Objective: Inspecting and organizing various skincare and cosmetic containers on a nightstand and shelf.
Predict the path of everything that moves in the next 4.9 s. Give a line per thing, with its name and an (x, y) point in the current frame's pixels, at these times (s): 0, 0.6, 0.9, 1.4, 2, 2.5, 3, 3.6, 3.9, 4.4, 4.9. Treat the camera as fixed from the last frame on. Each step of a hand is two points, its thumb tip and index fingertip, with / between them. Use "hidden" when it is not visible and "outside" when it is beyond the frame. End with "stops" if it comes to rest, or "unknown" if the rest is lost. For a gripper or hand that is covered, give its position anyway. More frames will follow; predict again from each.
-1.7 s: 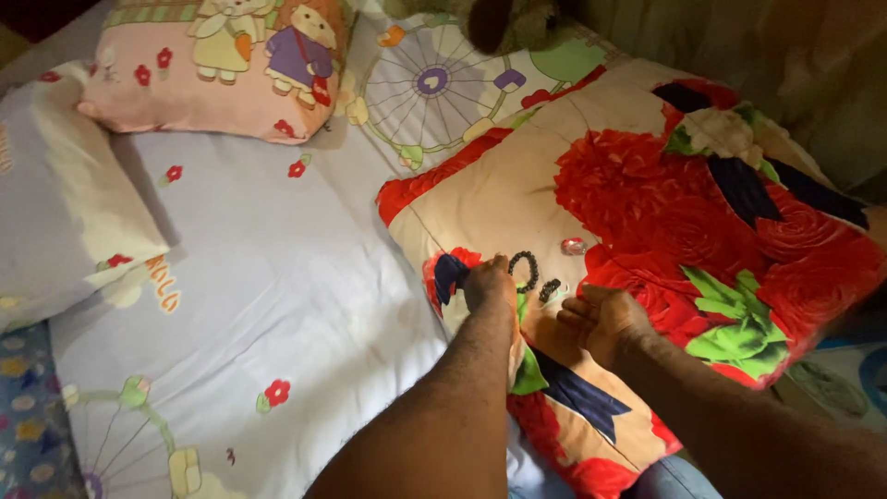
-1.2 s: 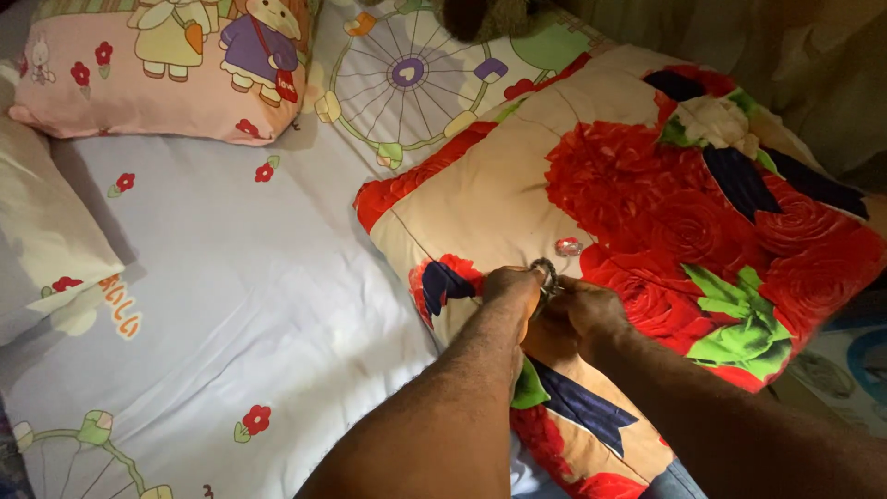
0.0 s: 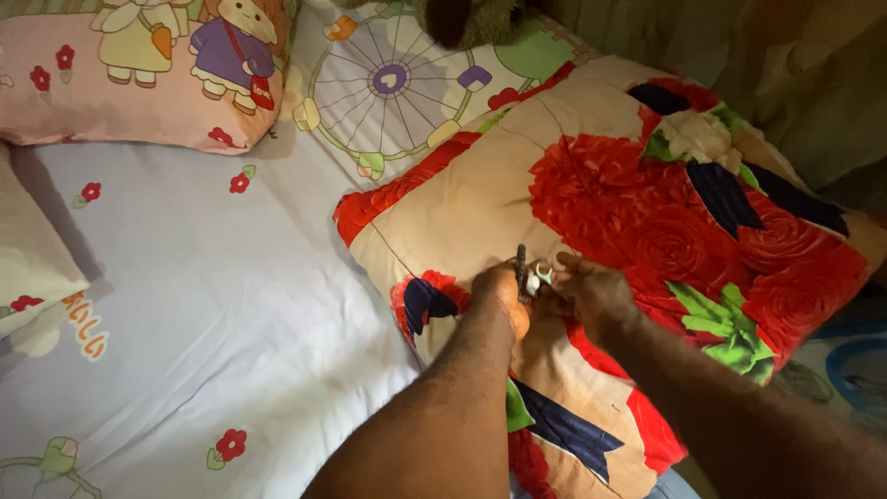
black beaded bracelet: (521, 273) (491, 292) (499, 301) (560, 372) outside outside outside outside outside outside outside
mint green floss pick: (541, 276) (579, 263) (607, 273) (700, 372) outside outside hidden hidden hidden hidden hidden
small pink and clear case: (532, 286) (519, 300) (533, 312) (617, 412) outside outside outside hidden hidden hidden hidden
left hand: (514, 265)/(528, 262) (462, 275)/(503, 265) (459, 279)/(512, 267) (509, 330)/(576, 332) (715, 449)/(825, 488) outside outside outside outside outside outside
right hand: (558, 282)/(554, 258) (586, 260)/(565, 245) (621, 290)/(589, 249) (699, 378)/(668, 321) outside outside unknown

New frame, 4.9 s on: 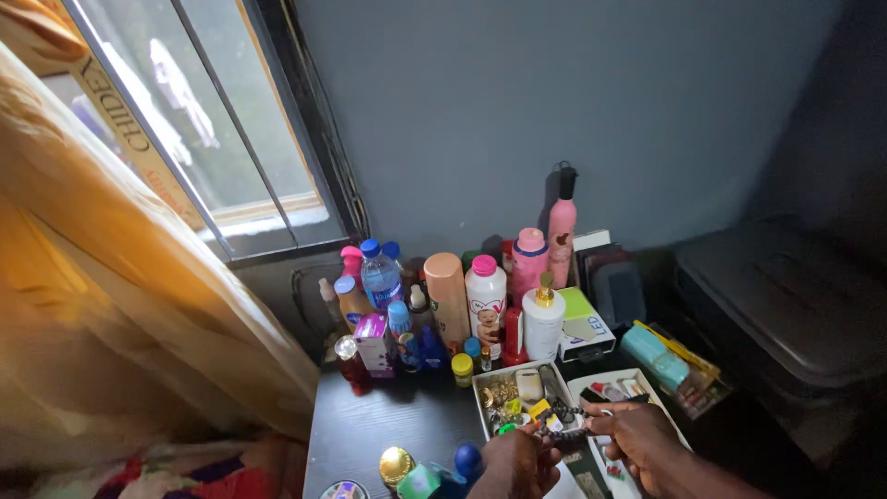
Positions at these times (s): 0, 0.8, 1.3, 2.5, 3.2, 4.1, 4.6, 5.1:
mint green floss pick: hidden (613, 424) hidden hidden (575, 404) (567, 449) (565, 434) (563, 434)
small pink and clear case: hidden (542, 448) (551, 428) hidden hidden hidden hidden hidden
small dark hair clip: hidden hidden hidden (534, 448) (526, 434) (514, 449) hidden hidden
left hand: (534, 440)/(537, 425) (512, 424)/(518, 420) (494, 404)/(522, 400) (514, 415)/(538, 419) (471, 405)/(530, 404) (453, 417)/(512, 428) (454, 411)/(513, 429) (434, 414)/(505, 412)
right hand: (589, 425)/(583, 411) (582, 390)/(575, 394) (557, 414)/(554, 400) (581, 391)/(586, 381) (581, 405)/(571, 382) (558, 443)/(552, 428) (555, 424)/(550, 417) (568, 403)/(543, 413)

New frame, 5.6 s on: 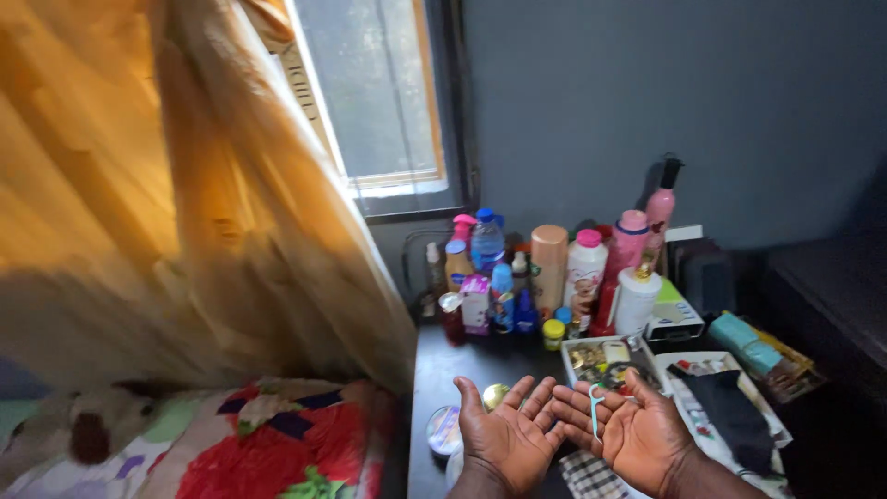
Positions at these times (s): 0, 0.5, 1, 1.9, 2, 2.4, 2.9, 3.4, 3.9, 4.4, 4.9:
mint green floss pick: (595, 409) (512, 477) outside hidden hidden hidden hidden hidden hidden hidden hidden
left hand: (454, 378)/(533, 377) outside/(449, 459) outside unknown
right hand: (631, 367)/(574, 385) (527, 434)/(491, 456) outside unknown

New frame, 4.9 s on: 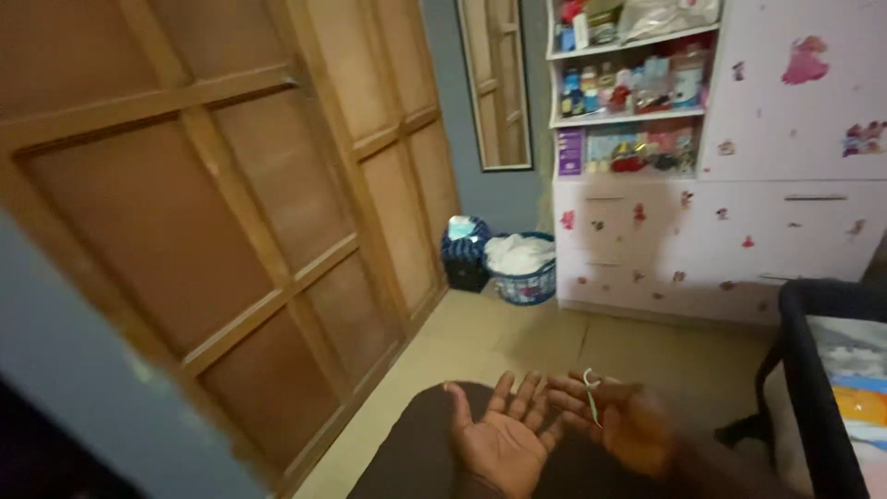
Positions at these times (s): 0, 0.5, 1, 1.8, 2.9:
mint green floss pick: (592, 394) (578, 319) (537, 287) (554, 209) (574, 195)
left hand: (445, 384)/(514, 375) (457, 279)/(517, 288) (462, 248)/(500, 270) (546, 203)/(547, 206) (563, 192)/(564, 196)
right hand: (591, 377)/(574, 371) (584, 310)/(573, 303) (534, 291)/(535, 278) (561, 209)/(565, 211) (586, 192)/(591, 193)

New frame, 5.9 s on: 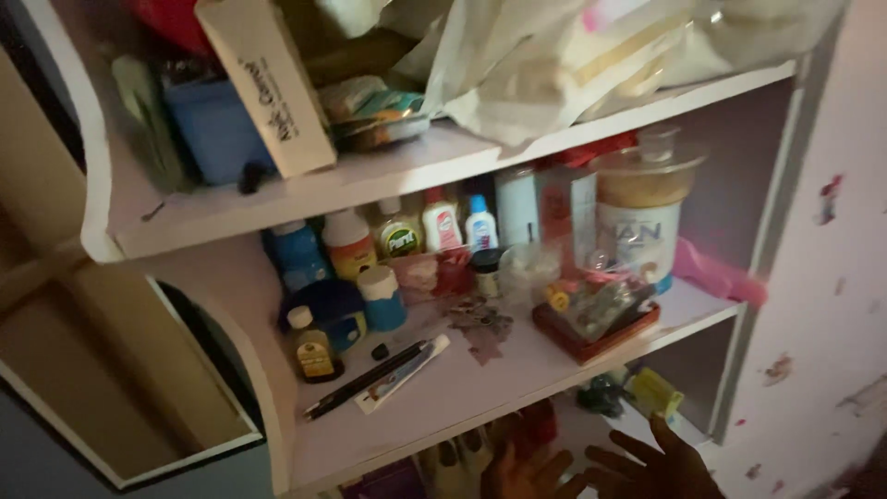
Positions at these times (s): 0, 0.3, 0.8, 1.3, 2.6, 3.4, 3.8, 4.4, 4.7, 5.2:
left hand: (509, 451)/(550, 444) (491, 428)/(558, 428) (459, 366)/(553, 403) (546, 497)/outside unknown
right hand: (651, 409)/(611, 440) (694, 390)/(625, 421) (785, 408)/(649, 414) outside unknown

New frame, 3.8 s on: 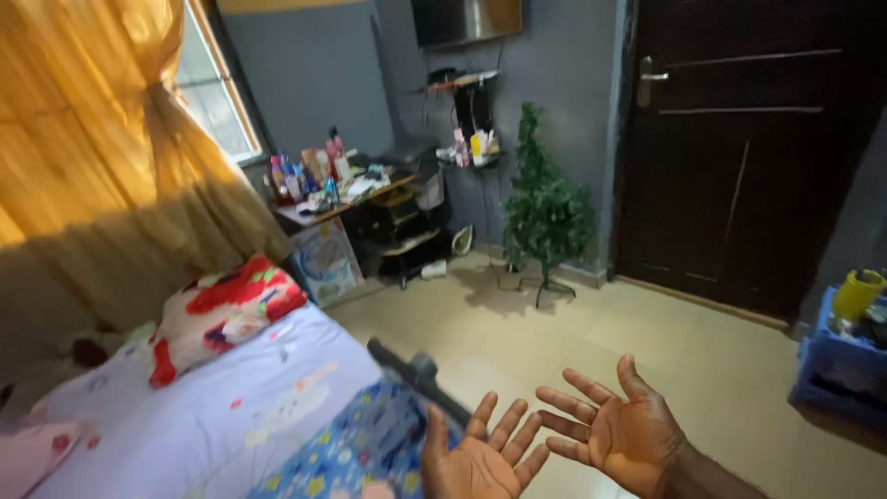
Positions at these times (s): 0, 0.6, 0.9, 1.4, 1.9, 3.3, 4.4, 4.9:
left hand: (428, 405)/(496, 397) (498, 287)/(543, 288) (489, 260)/(528, 266) (446, 216)/(479, 215) (411, 200)/(439, 201) (350, 149)/(372, 153) (324, 151)/(339, 159) (323, 182)/(330, 190)
right hand: (630, 349)/(560, 376) (645, 247)/(593, 271) (613, 223)/(572, 249) (544, 180)/(514, 206) (490, 163)/(468, 190) (408, 126)/(392, 144) (371, 133)/(361, 150) (359, 157)/(364, 171)

